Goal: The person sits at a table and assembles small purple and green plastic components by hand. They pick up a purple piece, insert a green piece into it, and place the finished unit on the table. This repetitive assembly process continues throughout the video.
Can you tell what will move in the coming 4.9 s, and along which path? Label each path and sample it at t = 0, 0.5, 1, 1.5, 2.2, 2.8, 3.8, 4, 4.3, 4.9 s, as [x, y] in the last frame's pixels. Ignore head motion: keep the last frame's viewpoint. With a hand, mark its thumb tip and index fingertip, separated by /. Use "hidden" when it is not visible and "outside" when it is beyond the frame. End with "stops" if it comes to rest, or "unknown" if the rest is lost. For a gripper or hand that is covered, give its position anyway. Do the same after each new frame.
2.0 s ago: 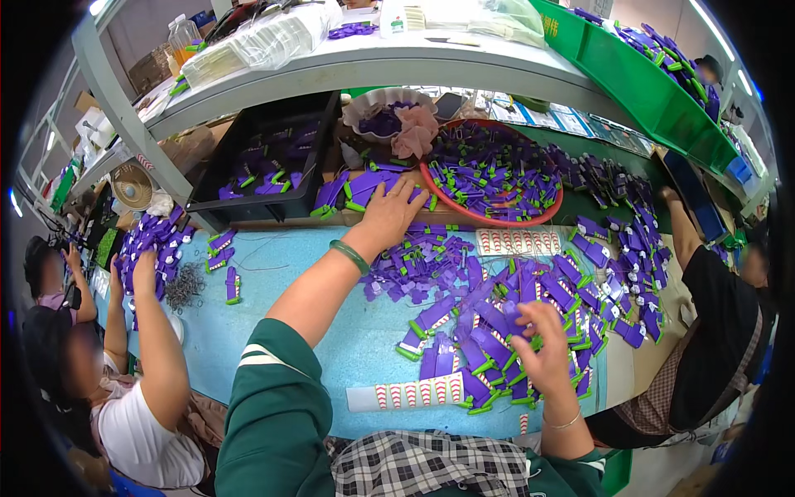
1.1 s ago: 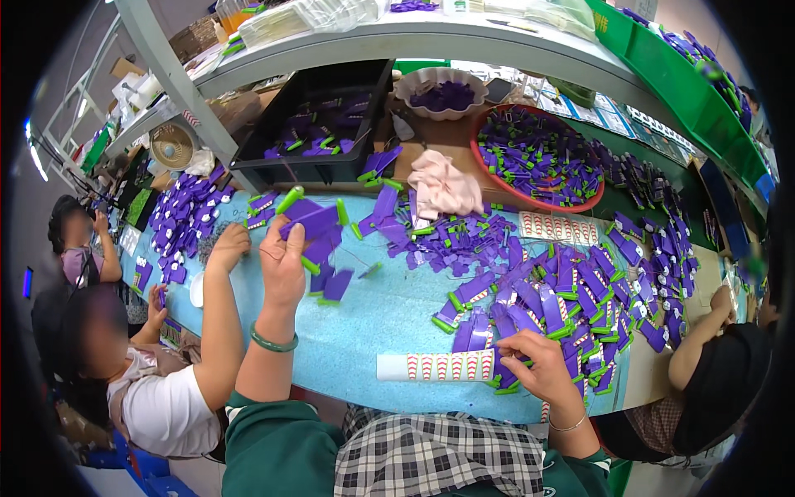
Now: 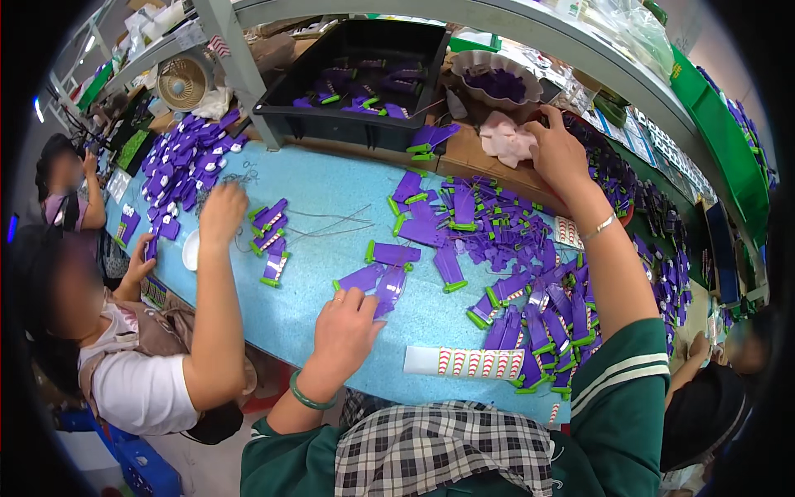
strip of red and white stickers: [465, 363] [447, 360] [466, 356] [475, 359] stops
purple plastic body with green end: [362, 314] [362, 320] [419, 338] [436, 333] [462, 330] [464, 338] [480, 357] [473, 356] [481, 373] [481, 360]
left hand: [374, 322]/[371, 305] [363, 324]/[367, 322] [426, 347]/[434, 338] [454, 346]/[453, 347] [463, 348]/[475, 320] [474, 359]/[482, 335] [483, 366]/[476, 359] [469, 360]/[472, 358] [467, 370]/[473, 380] [468, 358]/[478, 356]
right hand: [537, 146]/[532, 132] [452, 358]/[454, 342] [449, 356]/[451, 351] [482, 344]/[487, 323] [473, 349]/[480, 348] [478, 349]/[491, 354] [507, 339]/[486, 330] [493, 345]/[483, 343] [483, 348]/[486, 356] [503, 371]/[501, 372]

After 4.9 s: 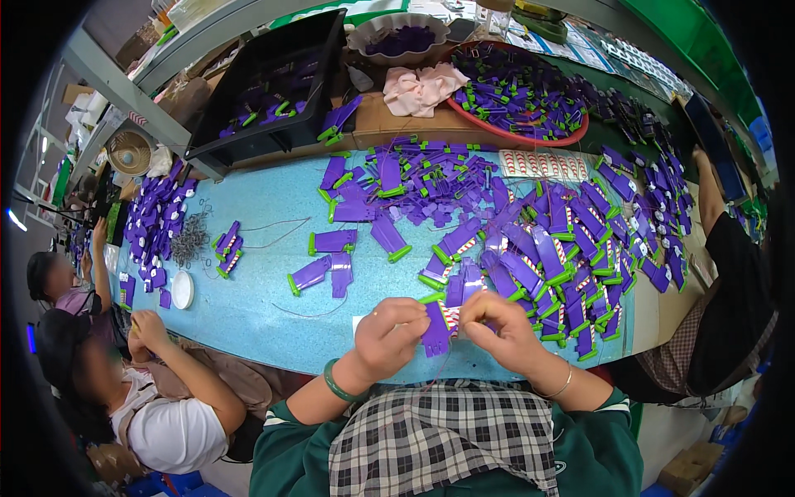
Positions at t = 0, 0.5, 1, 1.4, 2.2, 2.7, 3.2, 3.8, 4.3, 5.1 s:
purple plastic body with green end: [436, 326] [469, 279] [475, 273] [506, 254] [456, 281] [459, 330] [424, 358] [336, 297] [433, 321] [424, 309]
small purple part with green tip: hidden hidden [397, 189] [407, 221] [424, 286] [442, 323] hidden hidden hidden hidden
left hand: [422, 326]/[426, 322] [410, 193]/[415, 190] [394, 195]/[397, 181] [421, 239]/[425, 228] [427, 296]/[423, 279] [436, 337]/[439, 326] [433, 367]/[433, 354] [339, 294]/[346, 282] [443, 329]/[442, 324] [429, 307]/[435, 302]
right hand: [462, 333]/[463, 333] [475, 294]/[469, 272] [480, 288]/[470, 258] [505, 276]/[503, 249] [465, 297]/[460, 272] [465, 334]/[449, 319] [435, 371]/[432, 351] [462, 291]/[463, 287] [444, 319]/[454, 314] [429, 324]/[430, 299]

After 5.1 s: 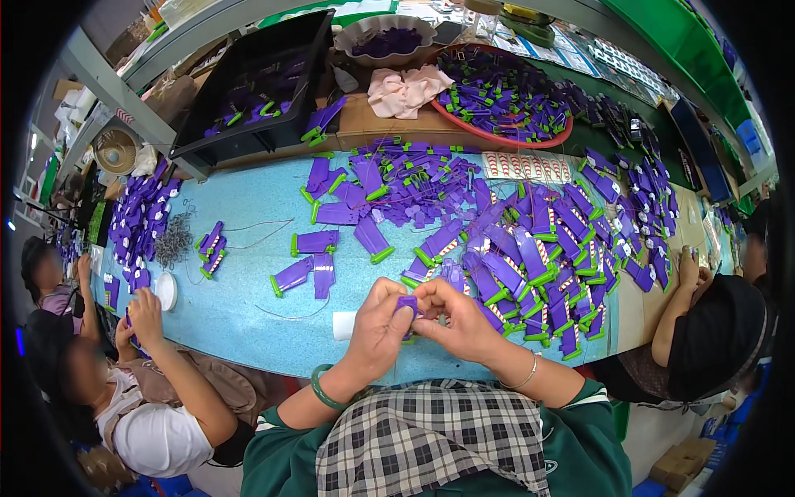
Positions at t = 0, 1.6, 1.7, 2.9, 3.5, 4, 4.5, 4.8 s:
strip of red and white stickers: [344, 326] [392, 331] [392, 331] [347, 331] stops
purple plastic body with green end: [371, 239] [356, 314] [357, 312] [382, 302] [387, 310] [394, 319] [412, 335] [396, 324]
red and white teeth sticker: hidden hidden hidden [404, 305] [409, 313] [408, 320] hidden hidden
left hand: [413, 308]/[419, 303] [365, 316]/[364, 304] [367, 316]/[368, 305] [389, 315]/[393, 285] [406, 329]/[409, 301] [390, 315]/[411, 330] [411, 325]/[413, 332] [390, 329]/[390, 333]
right hand: [413, 325]/[414, 300] [398, 322]/[394, 318] [397, 322]/[394, 318] [401, 318]/[410, 313] [406, 321]/[420, 320] [397, 331]/[405, 302] [419, 310]/[399, 299] [408, 308]/[405, 310]

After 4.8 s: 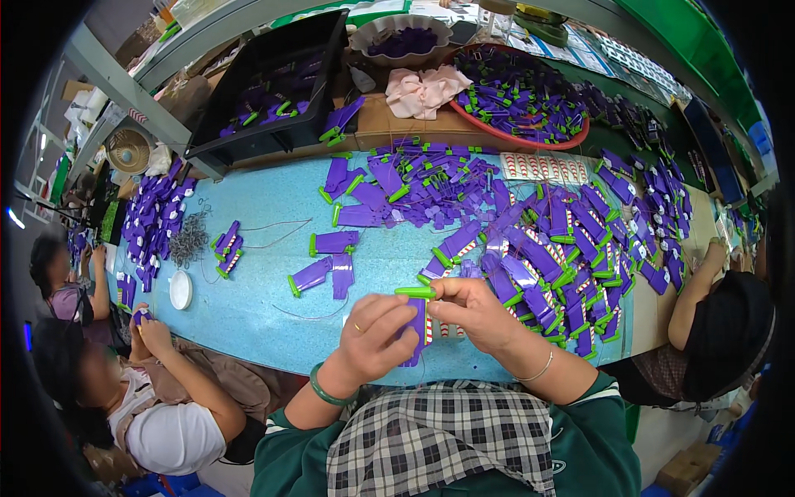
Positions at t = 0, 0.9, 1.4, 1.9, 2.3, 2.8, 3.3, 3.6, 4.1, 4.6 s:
purple plastic body with green end: [416, 326] [432, 330] [467, 279] [448, 307] [440, 297] [441, 326] [412, 329] [361, 313] [302, 294] [418, 324]
left hand: [409, 330]/[410, 334] [420, 333]/[422, 329] [415, 197]/[424, 190] [433, 301]/[430, 288] [422, 318]/[418, 301] [419, 326]/[420, 313] [424, 343]/[422, 330] [366, 317]/[369, 310] [301, 290]/[308, 279] [428, 327]/[427, 320]
right hand: [427, 309]/[424, 311] [452, 336]/[458, 335] [472, 293]/[465, 275] [461, 319]/[446, 298] [453, 311]/[438, 296] [460, 331]/[445, 316] [435, 338]/[426, 322] [450, 245]/[450, 240] [448, 237]/[447, 229] [427, 317]/[434, 311]

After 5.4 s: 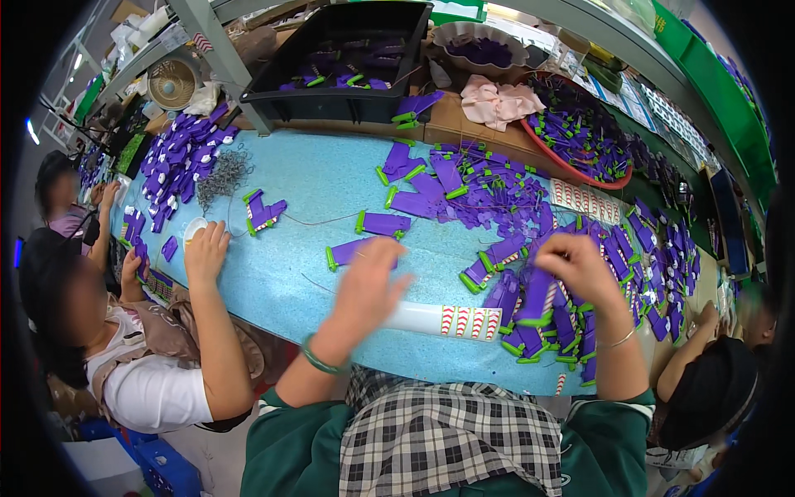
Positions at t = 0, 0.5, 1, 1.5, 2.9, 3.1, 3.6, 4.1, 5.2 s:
strip of red and white stickers: [437, 321] [423, 317] [437, 326] [397, 312] stops
purple plastic body with green end: [345, 253] [322, 266] [412, 300] [417, 303] [444, 310] [444, 317] [454, 326] [449, 335] [520, 277]
red and white teeth sticker: [447, 321] [447, 321] [443, 325] [452, 304] [468, 316] [462, 321] hidden hidden hidden
left hand: [405, 276]/[401, 256] [330, 268]/[327, 265] [422, 308]/[426, 297] [438, 312]/[441, 311] [455, 330]/[462, 311] [444, 316]/[461, 326] [451, 323]/[446, 332] [434, 335]/[440, 345] [477, 198]/[477, 192]
right hand: [534, 263]/[538, 261] [450, 316]/[451, 307] [447, 316]/[445, 311] [455, 309]/[462, 292] [458, 318]/[473, 316] [446, 329]/[455, 295] [482, 300]/[458, 293] [450, 310]/[456, 325] [520, 291]/[521, 267]

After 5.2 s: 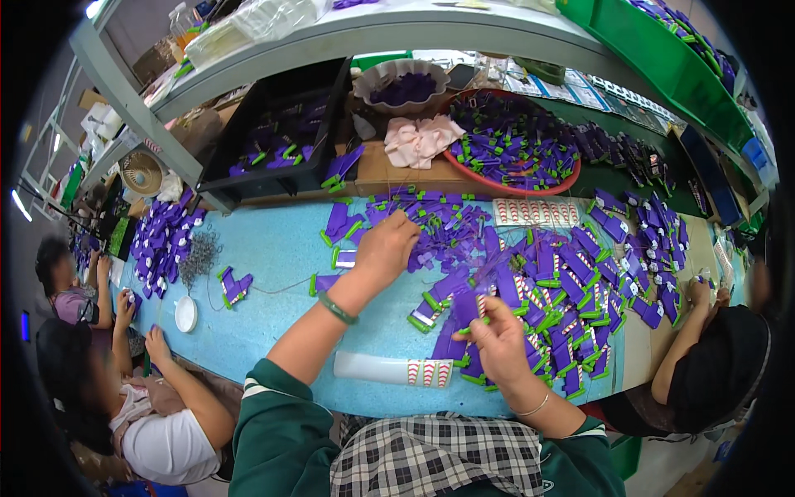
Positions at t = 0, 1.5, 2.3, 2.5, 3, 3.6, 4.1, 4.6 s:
purple plastic body with green end: [468, 311] [404, 350] [303, 333] [315, 331] [405, 351] [413, 365] hidden hidden
left hand: [418, 240]/[416, 235] [417, 363]/[419, 349] [306, 330]/[311, 322] [310, 324]/[322, 317] [408, 353]/[411, 347] [421, 366]/[421, 367] [360, 312]/[337, 303] [332, 321]/[326, 311]
right hand: [470, 324]/[467, 301] [422, 377]/[414, 344] [458, 265]/[458, 260] [464, 260]/[461, 254] [416, 345]/[416, 340] [413, 357]/[422, 352] [485, 296]/[490, 287] [425, 365]/[424, 361]

